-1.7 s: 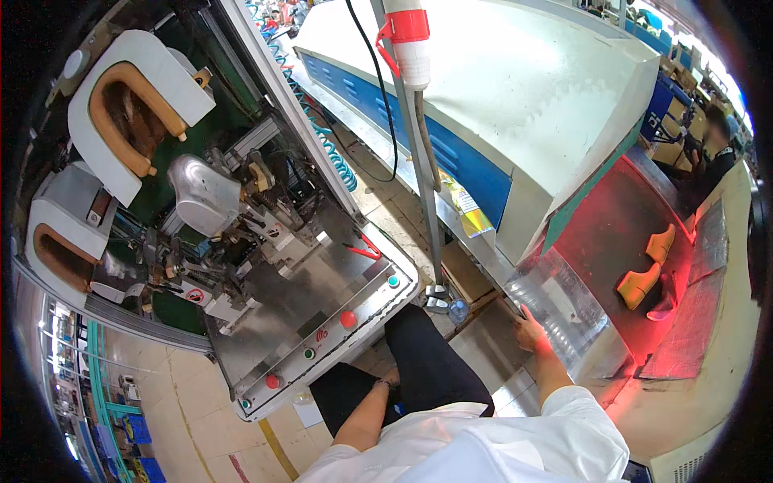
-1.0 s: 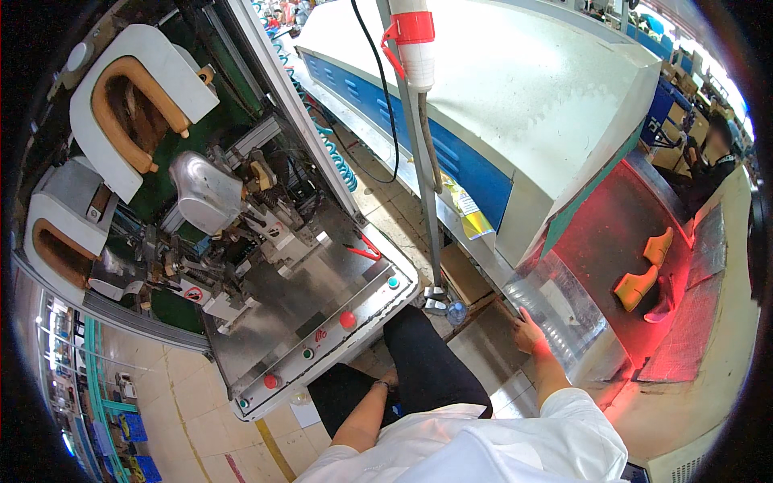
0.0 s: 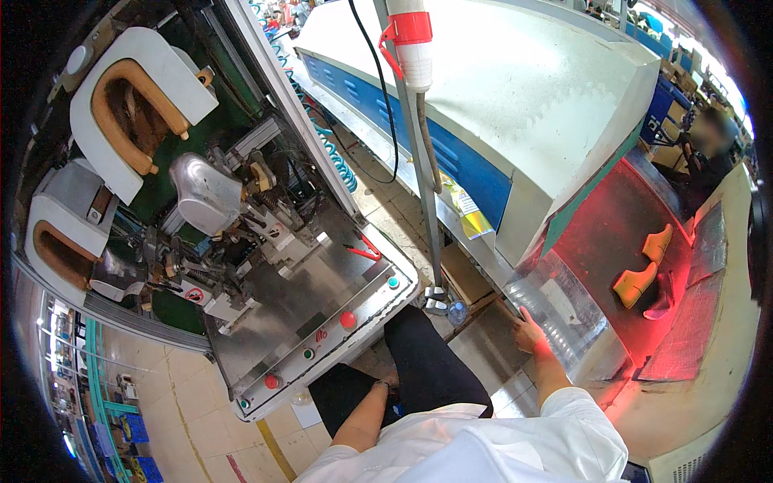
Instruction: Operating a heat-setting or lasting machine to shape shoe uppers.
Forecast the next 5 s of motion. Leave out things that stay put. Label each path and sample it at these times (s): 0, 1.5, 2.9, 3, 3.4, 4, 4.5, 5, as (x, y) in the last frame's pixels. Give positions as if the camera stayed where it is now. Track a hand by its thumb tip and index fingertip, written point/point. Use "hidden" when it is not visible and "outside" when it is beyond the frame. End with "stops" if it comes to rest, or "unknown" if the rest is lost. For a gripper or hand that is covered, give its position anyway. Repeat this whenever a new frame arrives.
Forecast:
right hand: (520, 340)/(522, 334) (520, 339)/(522, 334) (519, 340)/(521, 335) (519, 340)/(522, 335) (519, 340)/(522, 336) (519, 339)/(523, 334) (513, 336)/(518, 331) (568, 276)/(572, 271)

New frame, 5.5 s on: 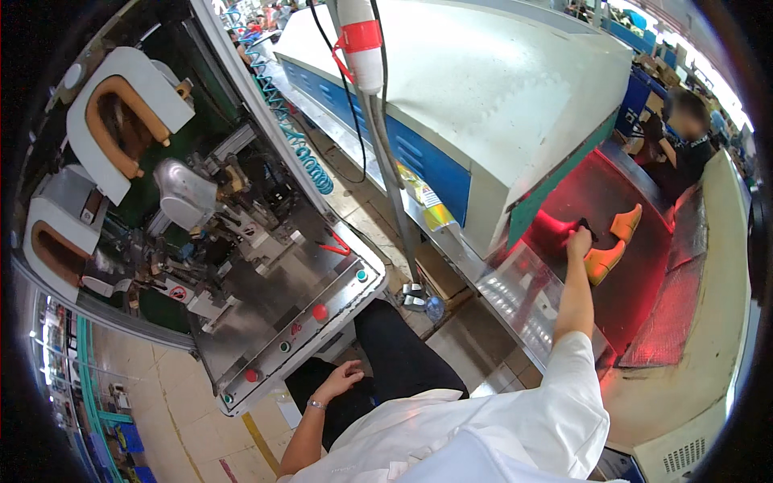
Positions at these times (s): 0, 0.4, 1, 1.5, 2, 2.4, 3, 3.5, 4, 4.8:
brown leather boot upper: (557, 233) (564, 272) (303, 327) (272, 340) (212, 188) (219, 197) (222, 181) (227, 176) (225, 176) (200, 188)
left hand: (365, 375)/(363, 362) (348, 355)/(353, 342) (245, 281)/(282, 284) (218, 304)/(247, 299) (157, 197)/(157, 190) (167, 219)/(153, 210) (248, 252)/(220, 219) (255, 255)/(227, 223) (263, 254)/(227, 222) (250, 263)/(242, 253)
right hand: (578, 233)/(583, 234) (577, 253)/(580, 246) (362, 325)/(342, 330) (254, 290)/(243, 284) (205, 139)/(203, 142) (249, 191)/(242, 200) (266, 217)/(256, 224) (265, 208)/(258, 215) (264, 212)/(255, 220) (379, 265)/(397, 242)

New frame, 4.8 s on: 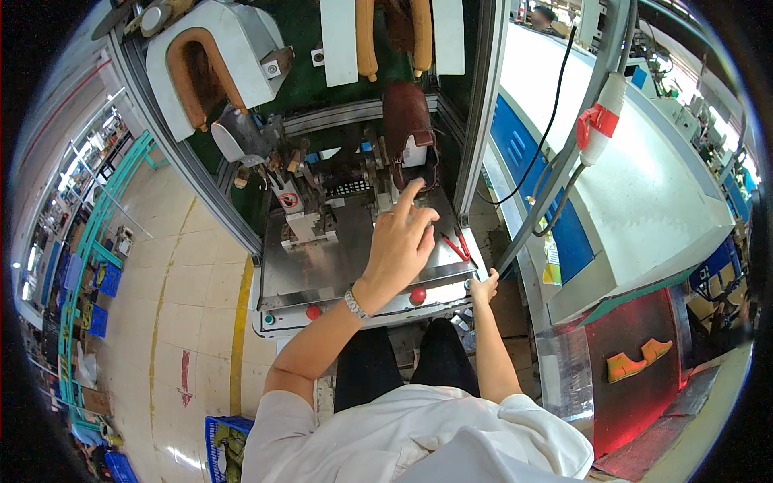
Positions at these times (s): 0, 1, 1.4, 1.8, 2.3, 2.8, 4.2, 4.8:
brown leather boot upper: (409, 133) (401, 110) (397, 111) (403, 130) stops
left hand: (429, 230)/(432, 219) (413, 182)/(414, 166) (416, 183)/(416, 166) (443, 267)/(447, 260) (403, 375)/(399, 367) (399, 380)/(398, 374) (398, 382)/(395, 377) (392, 383)/(392, 378)
right hand: (470, 282)/(494, 272) (480, 276)/(493, 276) (476, 275)/(492, 276) (469, 275)/(483, 272) (476, 282)/(487, 277) (477, 279)/(487, 274) (514, 401)/(516, 399) (514, 397)/(519, 397)

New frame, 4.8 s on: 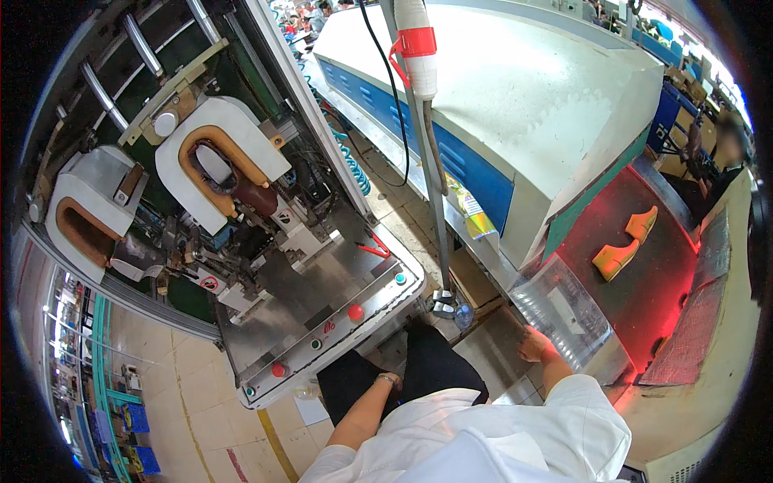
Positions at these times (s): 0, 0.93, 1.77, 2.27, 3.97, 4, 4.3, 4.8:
brown leather boot upper: hidden (636, 273) (636, 273) (636, 273) (552, 295) (526, 292) (337, 267) (339, 288)
left hand: (397, 396)/(396, 391) (401, 395)/(399, 390) (400, 392)/(400, 388) (392, 390)/(389, 384) (407, 382)/(407, 379) (406, 381)/(406, 379) (392, 366)/(399, 358) (347, 352)/(349, 338)
right hand: (523, 353)/(529, 351) (521, 353)/(528, 350) (523, 353)/(528, 349) (505, 344)/(507, 342) (597, 252)/(591, 246) (574, 248)/(568, 241) (397, 250)/(390, 247) (341, 227)/(332, 211)

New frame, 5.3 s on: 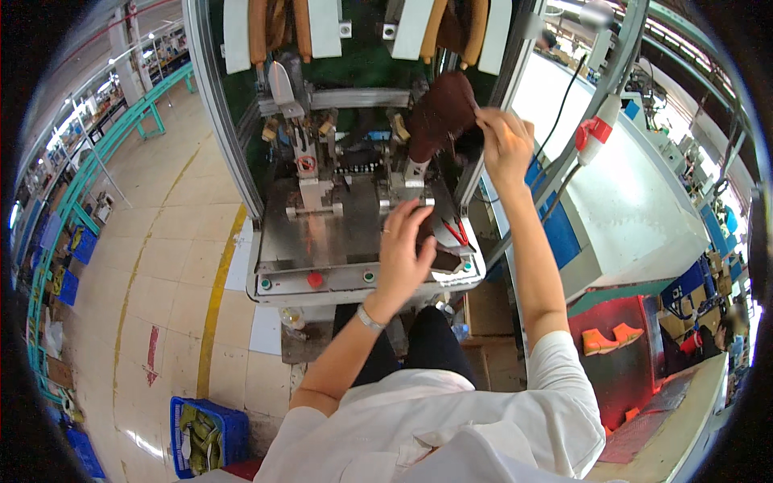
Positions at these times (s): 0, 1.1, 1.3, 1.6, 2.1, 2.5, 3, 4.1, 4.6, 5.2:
brown leather boot upper: (440, 115) (547, 374) (618, 359) (629, 349) stops
brown leather boot upper: (437, 248) (437, 248) (437, 248) (437, 248) (437, 248) (414, 240) (461, 233) (453, 247) (499, 274) (483, 281)
left hand: (430, 240)/(427, 210) (477, 350)/(476, 358) (450, 326)/(455, 327) (436, 323)/(442, 320) (420, 311)/(427, 307) (394, 234)/(399, 237) (430, 220)/(438, 210) (393, 188)/(426, 213) (219, 284)/(224, 289) (246, 301)/(247, 295)
right hand: (484, 125)/(481, 119) (567, 372)/(567, 369) (629, 356)/(624, 363) (608, 360)/(611, 364) (464, 238)/(461, 237) (422, 241)/(435, 232) (466, 216)/(449, 210) (481, 220)/(462, 211) (501, 235)/(496, 233) (482, 246)/(473, 244)

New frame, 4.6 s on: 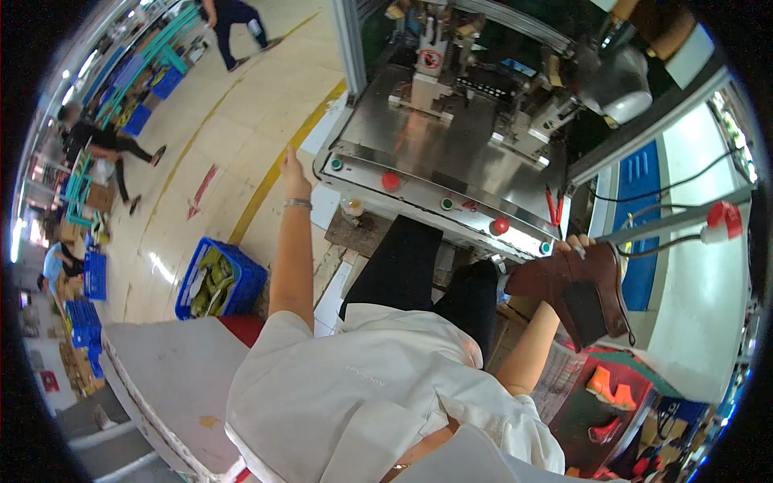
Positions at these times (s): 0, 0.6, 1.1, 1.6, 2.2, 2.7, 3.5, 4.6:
brown leather boot upper: (574, 290) (555, 282) (577, 247) (617, 98) (610, 107) (605, 89) stops
left hand: (292, 146)/(296, 152) (314, 171)/(318, 165) (466, 200)/(475, 184) (599, 41)/(606, 48) (596, 106)/(605, 82) (589, 171)/(613, 140) (568, 167)/(600, 142) (573, 178)/(594, 165)
right hand: (598, 251)/(596, 248) (574, 246)/(568, 239) (582, 216)/(577, 206) (653, 94)/(647, 87) (599, 144)/(573, 128) (578, 138)/(563, 120) (564, 131)/(552, 124) (565, 128)/(554, 122)

